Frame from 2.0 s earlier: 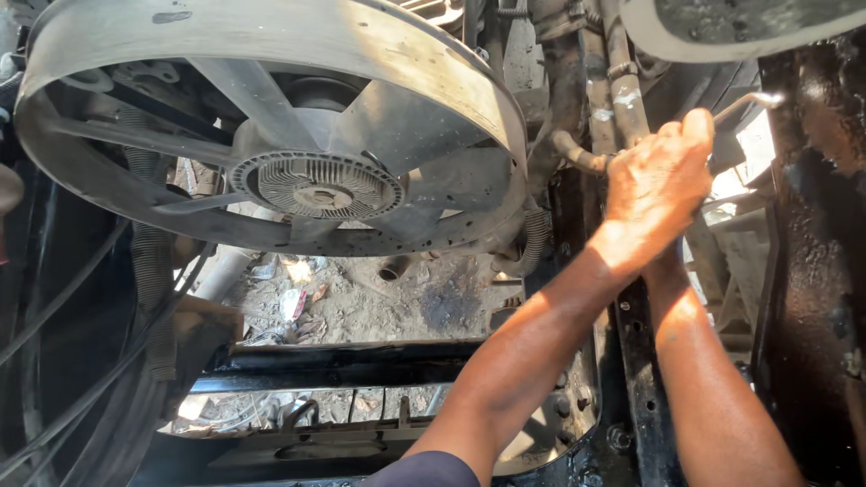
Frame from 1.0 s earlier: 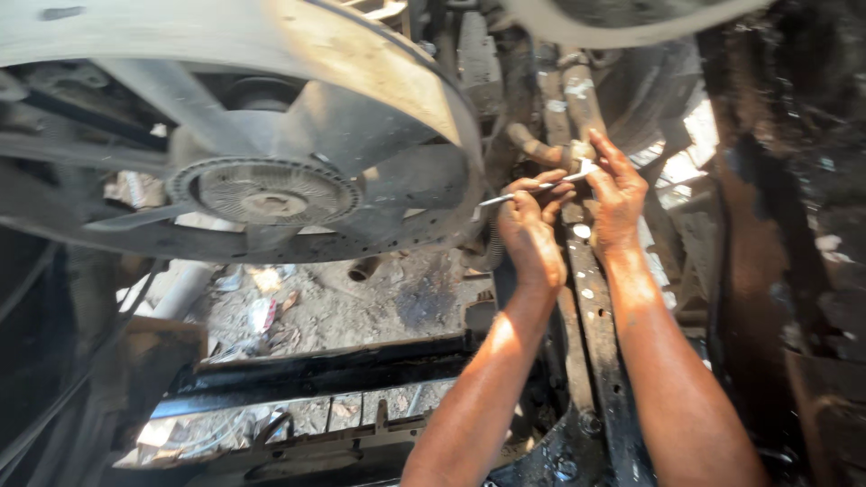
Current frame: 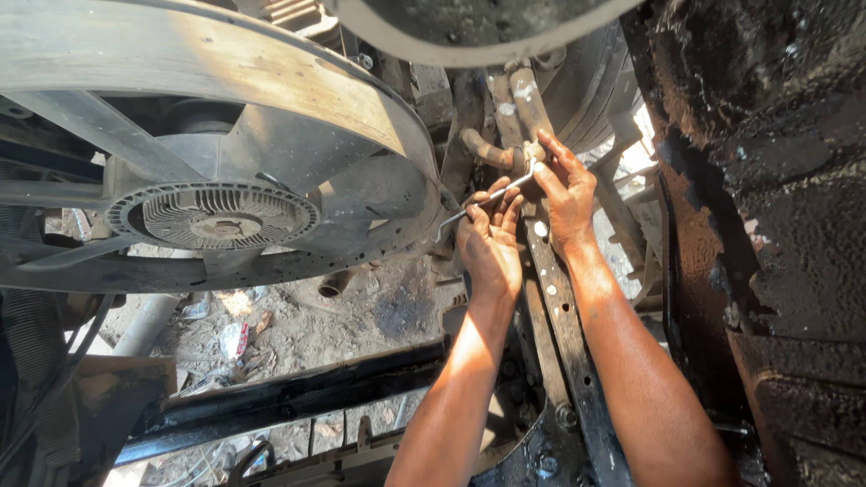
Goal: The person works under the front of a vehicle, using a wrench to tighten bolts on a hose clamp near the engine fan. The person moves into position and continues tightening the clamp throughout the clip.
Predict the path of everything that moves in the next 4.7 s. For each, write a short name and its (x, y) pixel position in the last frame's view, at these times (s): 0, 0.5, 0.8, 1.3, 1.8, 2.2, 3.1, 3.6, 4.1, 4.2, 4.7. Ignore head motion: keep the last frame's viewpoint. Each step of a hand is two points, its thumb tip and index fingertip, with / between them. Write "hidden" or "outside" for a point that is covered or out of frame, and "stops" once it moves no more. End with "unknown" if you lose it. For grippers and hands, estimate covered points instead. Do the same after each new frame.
silver offset ring wrench: (487, 199) (487, 196) (542, 133) (504, 145) (482, 195) (483, 195) (507, 151) (483, 192) (589, 121) (575, 129) (482, 191)
left hand: (466, 205)/(486, 198) (471, 195)/(491, 188) (547, 148)/(548, 133) (520, 155)/(531, 144) (467, 195)/(486, 189) (470, 196)/(486, 189) (516, 153)/(527, 146) (469, 190)/(490, 184) (585, 141)/(584, 115) (570, 148)/(574, 113) (470, 192)/(490, 185)

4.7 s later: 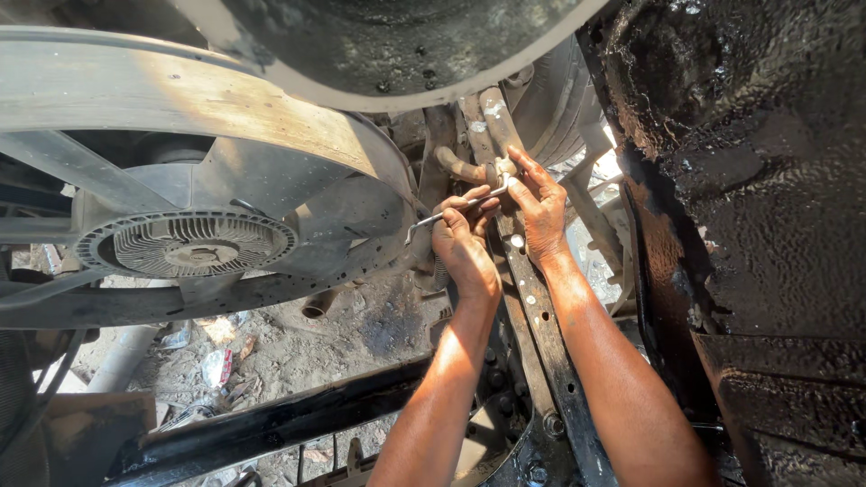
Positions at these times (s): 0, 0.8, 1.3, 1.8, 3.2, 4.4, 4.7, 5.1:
silver offset ring wrench: (459, 208) (485, 168) (522, 141) (462, 211) (480, 172) (461, 209) stops
left hand: (447, 209)/(466, 202) (496, 172)/(502, 158) (518, 158)/(521, 141) (446, 211)/(468, 204) (494, 180)/(500, 169) (447, 211)/(468, 204) stops

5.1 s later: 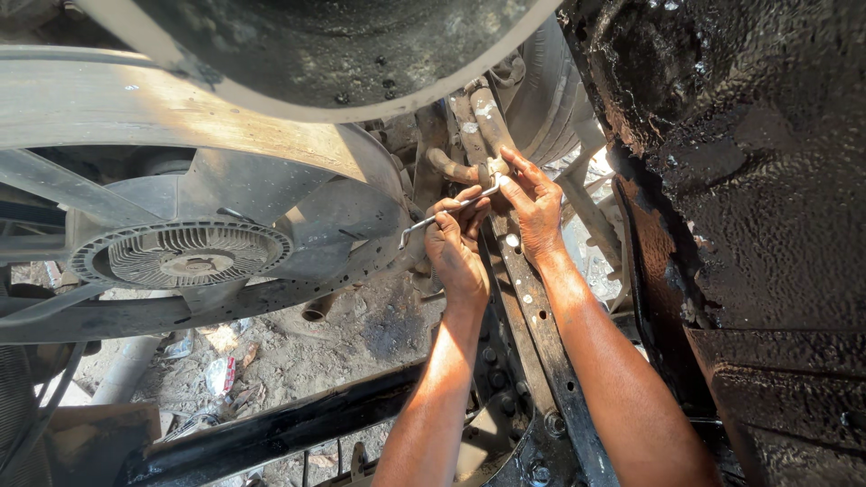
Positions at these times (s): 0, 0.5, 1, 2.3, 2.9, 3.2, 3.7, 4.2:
silver offset ring wrench: (451, 211) (455, 211) (452, 197) (454, 205) (454, 208) (461, 183) (511, 145) (453, 206)
left hand: (436, 213)/(460, 204) (442, 208)/(462, 201) (457, 185)/(471, 184) (445, 203)/(462, 196) (444, 207)/(462, 200) (479, 177)/(485, 170) (508, 164)/(515, 134) (447, 202)/(463, 198)

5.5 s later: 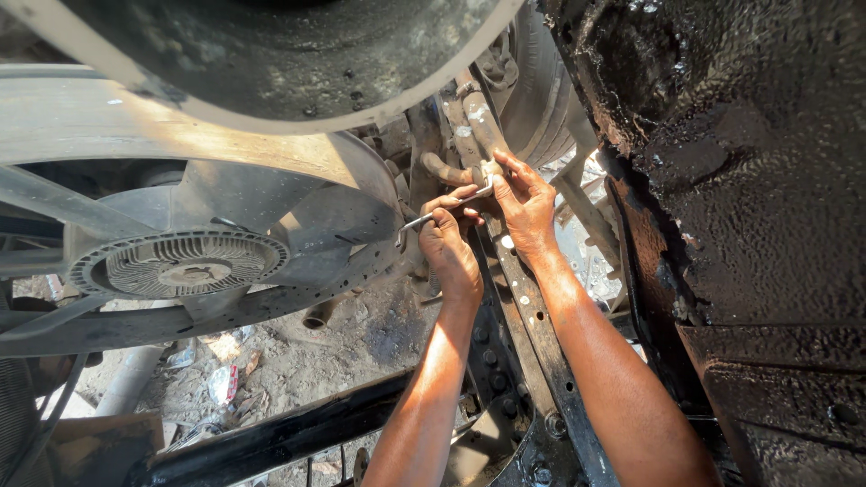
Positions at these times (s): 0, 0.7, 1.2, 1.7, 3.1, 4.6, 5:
silver offset ring wrench: (445, 210) (532, 132) (450, 192) (448, 212) (459, 168) (501, 143) (485, 140)
left hand: (436, 207)/(457, 201) (529, 136)/(527, 129) (460, 183)/(478, 185) (430, 209)/(454, 207) (470, 159)/(483, 163) (506, 155)/(510, 141) (487, 155)/(498, 143)
right hand: (493, 177)/(495, 152) (501, 197)/(502, 170) (498, 180)/(498, 152) (493, 179)/(496, 152) (500, 177)/(499, 151) (498, 187)/(503, 158) (502, 179)/(498, 162)

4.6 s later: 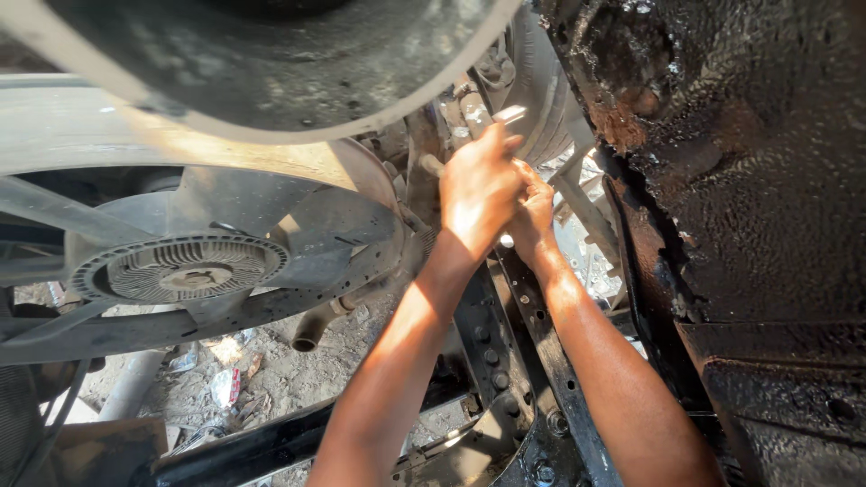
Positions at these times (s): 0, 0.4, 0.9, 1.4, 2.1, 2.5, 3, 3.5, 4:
silver offset ring wrench: (499, 145) (484, 142) (448, 209) (448, 217) (447, 209) (486, 157) (516, 148) (513, 146) (515, 141)
left hand: (504, 157)/(509, 143) (486, 158)/(497, 145) (440, 202)/(459, 202) (436, 214)/(458, 208) (438, 206)/(458, 204) (493, 154)/(494, 146) (527, 152)/(514, 145) (460, 244)/(450, 221) (397, 422)/(378, 410)
right hand: (497, 188)/(501, 159) (501, 181)/(497, 163) (496, 184)/(495, 154) (495, 186)/(497, 155) (492, 180)/(495, 155) (493, 188)/(500, 156) (514, 176)/(510, 152) (495, 148)/(495, 159) (502, 127)/(498, 152)

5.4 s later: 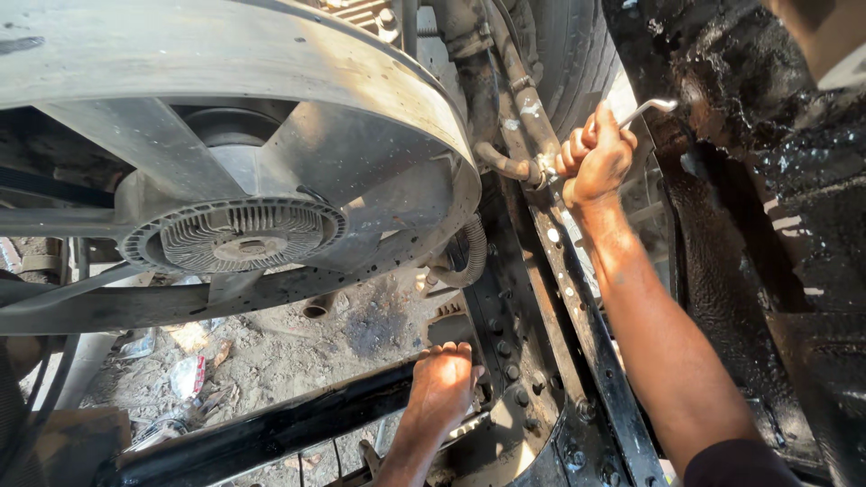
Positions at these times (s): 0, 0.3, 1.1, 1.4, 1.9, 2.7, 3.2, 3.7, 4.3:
silver offset ring wrench: (609, 137) (601, 138) (541, 170) (543, 168) (534, 161) (610, 129) (598, 137) (523, 189) (555, 158)
right hand: (610, 101)/(601, 146) (596, 104)/(586, 151) (513, 157)/(510, 167) (518, 164)/(512, 174) (507, 129)/(512, 161) (644, 72)/(626, 132) (606, 88)/(597, 138) (490, 173)/(504, 190) (537, 124)/(542, 165)

